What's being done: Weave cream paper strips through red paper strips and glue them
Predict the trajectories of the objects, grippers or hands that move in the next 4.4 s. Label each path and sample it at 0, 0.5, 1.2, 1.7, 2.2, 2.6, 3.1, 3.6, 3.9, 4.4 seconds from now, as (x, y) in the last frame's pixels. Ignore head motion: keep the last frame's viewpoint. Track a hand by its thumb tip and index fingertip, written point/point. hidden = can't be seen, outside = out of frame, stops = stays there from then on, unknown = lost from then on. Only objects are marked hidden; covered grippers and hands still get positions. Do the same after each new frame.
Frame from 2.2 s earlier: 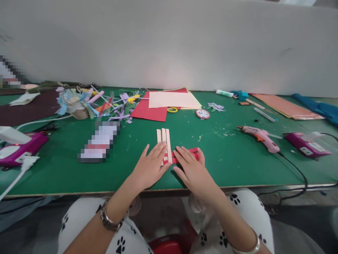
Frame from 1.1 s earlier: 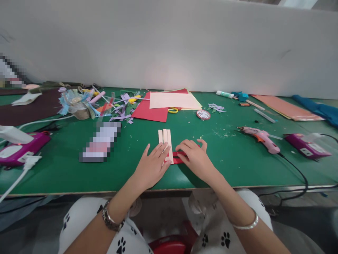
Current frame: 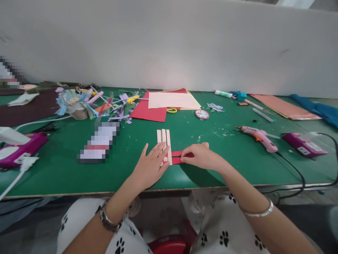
right hand: (181, 157)/(184, 165) (180, 159)/(184, 165) (175, 160)/(182, 163) (177, 159)/(184, 165) (177, 157)/(182, 162) (177, 154)/(180, 157) (178, 152)/(180, 157) (175, 159)/(173, 162) (176, 160)/(174, 165) (177, 154)/(174, 159)

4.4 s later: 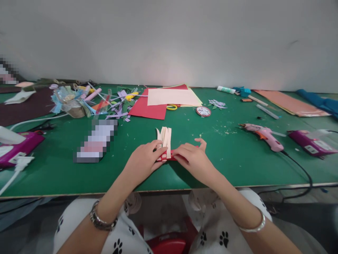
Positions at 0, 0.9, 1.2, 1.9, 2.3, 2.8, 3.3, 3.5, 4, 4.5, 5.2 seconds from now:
woven red and cream paper strips: (168, 150) (166, 146) (165, 147) (162, 146) (160, 146) (161, 146) (162, 148) (164, 148) (164, 149) (163, 144) (167, 132)
left hand: (163, 159)/(166, 151) (165, 148)/(161, 155) (161, 145)/(159, 155) (154, 137)/(154, 151) (152, 136)/(155, 147) (159, 142)/(158, 147) (160, 143)/(159, 150) (161, 143)/(157, 152) (157, 136)/(155, 153) (155, 137)/(155, 147) (146, 138)/(152, 129)
right hand: (176, 153)/(173, 158) (176, 145)/(173, 152) (171, 147)/(171, 149) (164, 140)/(167, 149) (162, 143)/(166, 148) (165, 140)/(166, 146) (163, 142)/(163, 144) (163, 140)/(163, 146) (163, 141)/(163, 146) (162, 145)/(173, 151) (173, 133)/(178, 139)

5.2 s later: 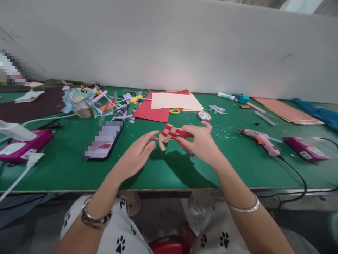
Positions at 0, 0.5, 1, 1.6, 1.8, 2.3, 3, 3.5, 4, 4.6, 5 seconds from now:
woven red and cream paper strips: (172, 133) (170, 148) (171, 154) stops
left hand: (153, 138)/(157, 131) (159, 141)/(160, 134) (165, 157)/(170, 147) (170, 164)/(171, 147) (169, 164)/(170, 148) (168, 163)/(167, 145) (165, 155)/(171, 139) (159, 147)/(166, 131) (162, 149)/(163, 147) (163, 150)/(166, 147) (174, 166)/(172, 148)
right hand: (177, 135)/(182, 141) (179, 151)/(177, 158) (176, 167)/(175, 159) (174, 165)/(172, 155) (178, 156)/(174, 150) (174, 152)/(176, 157) stops

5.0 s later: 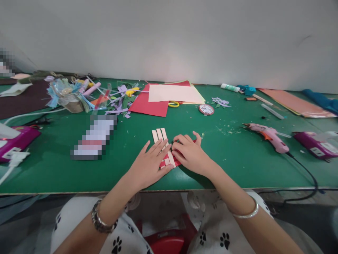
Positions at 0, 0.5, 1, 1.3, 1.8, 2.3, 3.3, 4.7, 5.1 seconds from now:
left hand: (172, 165)/(171, 145) (172, 164)/(170, 146) (173, 166)/(171, 147) (173, 166)/(170, 147) (163, 165)/(168, 160) (166, 171)/(167, 165) (168, 168)/(169, 164) (168, 166)/(168, 164) (165, 169)/(166, 159)
right hand: (175, 149)/(174, 153) (178, 146)/(180, 150) (181, 163)/(175, 159) (183, 170)/(178, 159) (183, 170)/(178, 160) (183, 170)/(178, 159) (181, 174)/(175, 159) (182, 158)/(173, 149) (173, 153)/(176, 155)

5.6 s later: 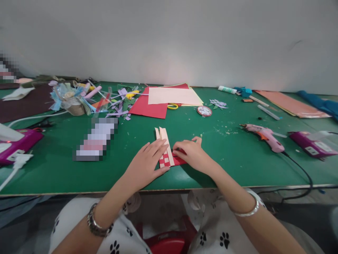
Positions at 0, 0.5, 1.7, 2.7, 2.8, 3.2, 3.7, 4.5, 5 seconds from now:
left hand: (169, 166)/(169, 147) (169, 165)/(170, 149) (169, 166)/(171, 149) (178, 186)/(177, 156) (177, 186)/(176, 157) (114, 125)/(114, 117) (174, 170)/(173, 149) (173, 167)/(174, 150) (168, 165)/(164, 145)
right hand: (175, 150)/(174, 155) (176, 151)/(176, 154) (190, 145)/(191, 152) (192, 145)/(191, 143) (182, 154)/(179, 143) (170, 167)/(167, 150) (181, 163)/(176, 160) (179, 162)/(176, 165) (179, 162)/(175, 165)

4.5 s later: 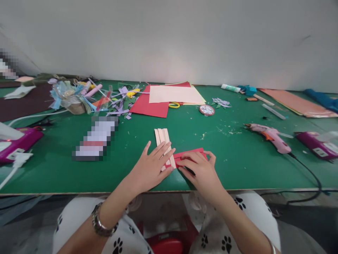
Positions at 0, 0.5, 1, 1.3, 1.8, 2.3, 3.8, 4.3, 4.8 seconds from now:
left hand: (174, 167)/(175, 150) (169, 165)/(165, 145) (168, 166)/(165, 146) (167, 167)/(164, 146) (166, 166)/(163, 144) (166, 166)/(166, 146) (165, 165)/(166, 155) stops
right hand: (180, 163)/(177, 166) (180, 163)/(176, 166) (181, 163)/(175, 161) (178, 166)/(170, 156) (177, 166)/(169, 158) (176, 167)/(169, 158) (179, 169)/(172, 158) (178, 170)/(171, 161) (179, 169)/(171, 161)

